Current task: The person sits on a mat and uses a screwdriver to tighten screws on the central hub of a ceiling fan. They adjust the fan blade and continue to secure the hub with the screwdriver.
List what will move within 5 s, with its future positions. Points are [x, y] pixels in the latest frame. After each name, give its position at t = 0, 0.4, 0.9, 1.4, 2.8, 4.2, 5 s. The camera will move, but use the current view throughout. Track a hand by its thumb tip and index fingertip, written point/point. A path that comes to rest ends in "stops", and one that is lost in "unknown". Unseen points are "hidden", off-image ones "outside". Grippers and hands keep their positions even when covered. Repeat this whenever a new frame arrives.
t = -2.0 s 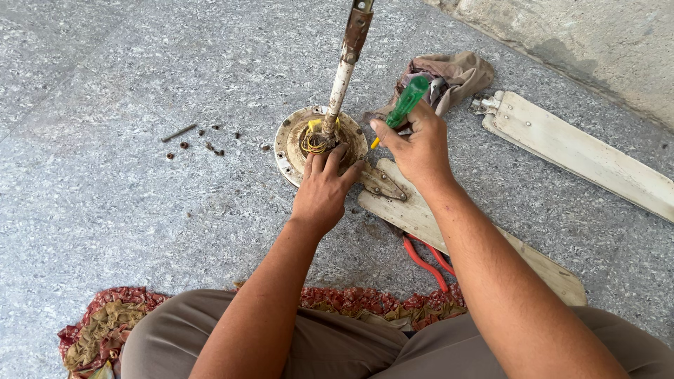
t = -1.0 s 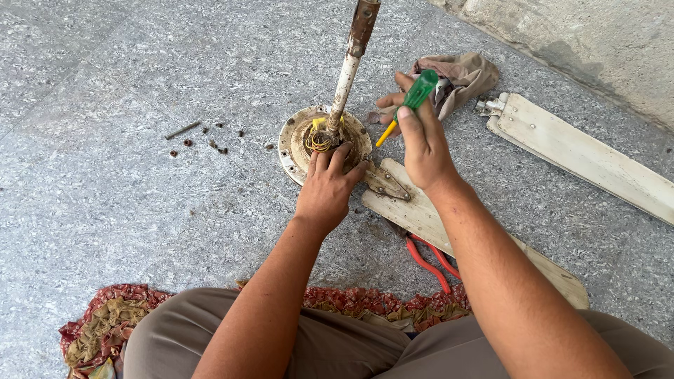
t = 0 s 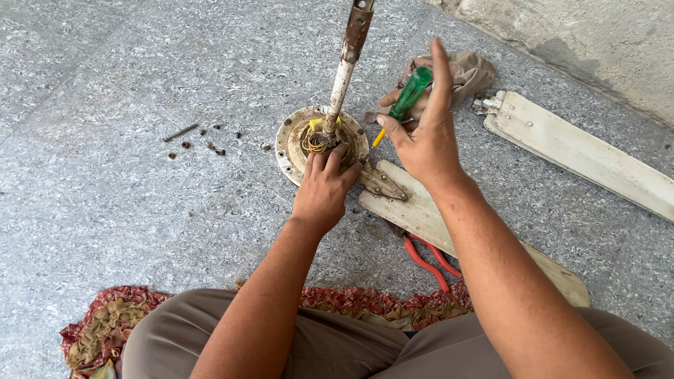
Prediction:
green-handled screwdriver: [398, 112] [393, 107] [392, 103] [389, 99] [395, 108] stops
right hand: [379, 117]/[431, 55] [393, 101]/[410, 52] [383, 94]/[404, 62] [377, 93]/[394, 49] [389, 93]/[406, 65] [394, 87]/[409, 66] [394, 90]/[402, 82]

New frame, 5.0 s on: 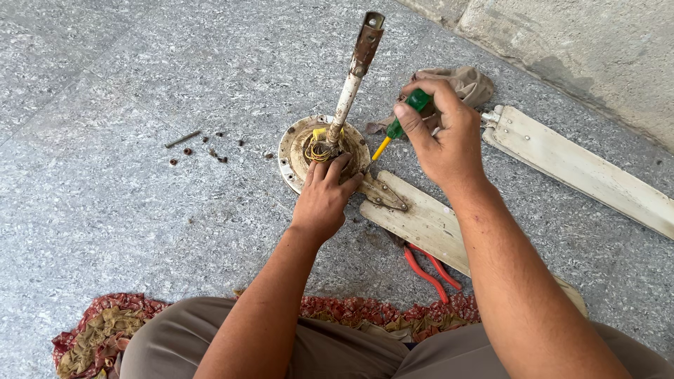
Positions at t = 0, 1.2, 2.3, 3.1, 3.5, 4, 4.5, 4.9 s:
green-handled screwdriver: [396, 128] [397, 130] [398, 132] [395, 129] [398, 129] [415, 123] [413, 122] [400, 128]
left hand: [328, 196]/[360, 175] [328, 197]/[360, 178] [328, 196]/[361, 176] [331, 193]/[362, 176] [334, 192]/[361, 175] [333, 188]/[360, 173] [342, 192]/[362, 172] [330, 193]/[364, 174]
right hand: [397, 106]/[403, 98] [400, 107]/[404, 95] [400, 107]/[415, 100] [398, 112]/[396, 84] [402, 113]/[402, 87] [428, 104]/[429, 79] [429, 106]/[431, 76] [406, 113]/[404, 84]

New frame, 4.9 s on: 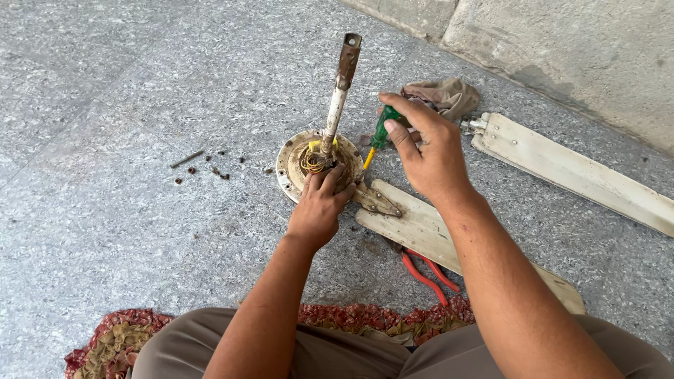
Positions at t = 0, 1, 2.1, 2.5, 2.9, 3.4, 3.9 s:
right hand: [384, 124]/[380, 98] [390, 119]/[390, 96] [391, 117]/[397, 98] [396, 116]/[396, 94] [391, 122]/[397, 105] [386, 124]/[391, 101] [382, 127]/[396, 115]

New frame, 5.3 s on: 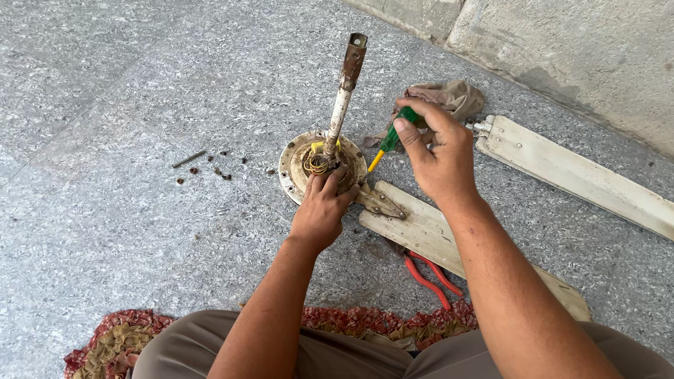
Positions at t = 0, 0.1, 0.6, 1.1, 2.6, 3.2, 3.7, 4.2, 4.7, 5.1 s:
green-handled screwdriver: [388, 142] [389, 142] [389, 142] [387, 144] [393, 141] [396, 141] [403, 137] [400, 138] [385, 145] [389, 144]
left hand: [326, 208]/[357, 188] [325, 208]/[357, 188] [326, 208]/[356, 188] [326, 206]/[357, 188] [327, 207]/[357, 187] [325, 206]/[356, 188] [340, 203]/[346, 189] [344, 206]/[343, 194] [341, 202]/[351, 185] [338, 202]/[350, 182]
right hand: [397, 122]/[397, 104] [396, 121]/[398, 105] [395, 124]/[401, 111] [392, 125]/[396, 112] [401, 122]/[398, 95] [405, 120]/[404, 98] [416, 120]/[421, 87] [409, 122]/[412, 100] [386, 131]/[390, 113] [382, 132]/[394, 98]

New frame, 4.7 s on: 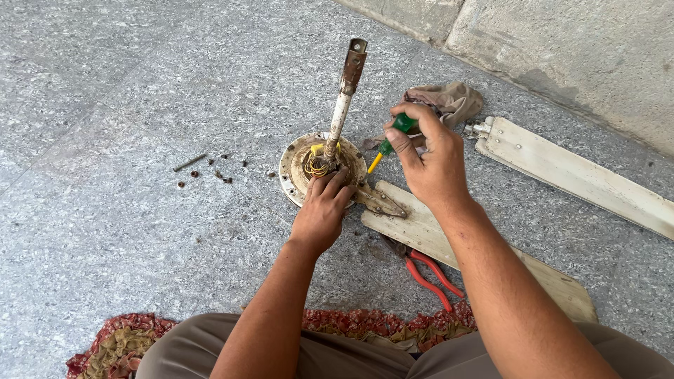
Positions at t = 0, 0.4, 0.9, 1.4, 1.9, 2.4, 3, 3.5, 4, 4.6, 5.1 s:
green-handled screwdriver: [386, 146] [390, 145] [400, 140] [402, 137] [394, 143] [391, 144] [389, 141] [387, 143] [386, 143] [393, 141] [392, 140]
left hand: [343, 204]/[352, 186] [340, 203]/[352, 183] [344, 209]/[352, 180] [343, 206]/[350, 179] [342, 210]/[350, 182] [333, 201]/[352, 177] [330, 201]/[352, 178] [331, 207]/[356, 192] [325, 203]/[350, 178] stops
right hand: [387, 131]/[391, 114] [383, 133]/[395, 99] [410, 118]/[408, 98] [408, 115]/[414, 98] [396, 123]/[399, 107] [395, 129]/[393, 105] [386, 127]/[394, 112] [376, 134]/[385, 106] [390, 126]/[388, 99] [388, 134]/[406, 90] [382, 151]/[381, 141]

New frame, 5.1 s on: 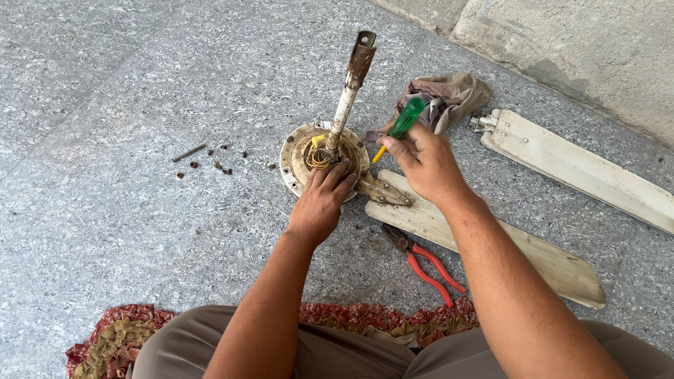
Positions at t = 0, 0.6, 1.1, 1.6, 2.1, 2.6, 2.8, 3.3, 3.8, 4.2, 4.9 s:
green-handled screwdriver: [396, 132] [394, 137] [390, 136] [389, 134] [392, 135] [393, 133] [396, 133] [389, 139] [383, 146] [405, 130] [400, 136]
left hand: [328, 193]/[355, 173] [341, 195]/[356, 174] [373, 218]/[364, 214] [369, 209]/[366, 202] stops
right hand: [386, 143]/[384, 132] [384, 147]/[384, 136] [379, 148]/[379, 138] [378, 145]/[378, 133] [383, 146]/[389, 123] [381, 143]/[388, 119] [386, 142]/[421, 82] [389, 128]/[390, 111] [365, 152]/[378, 136] [411, 112]/[419, 105] [405, 120]/[413, 112]

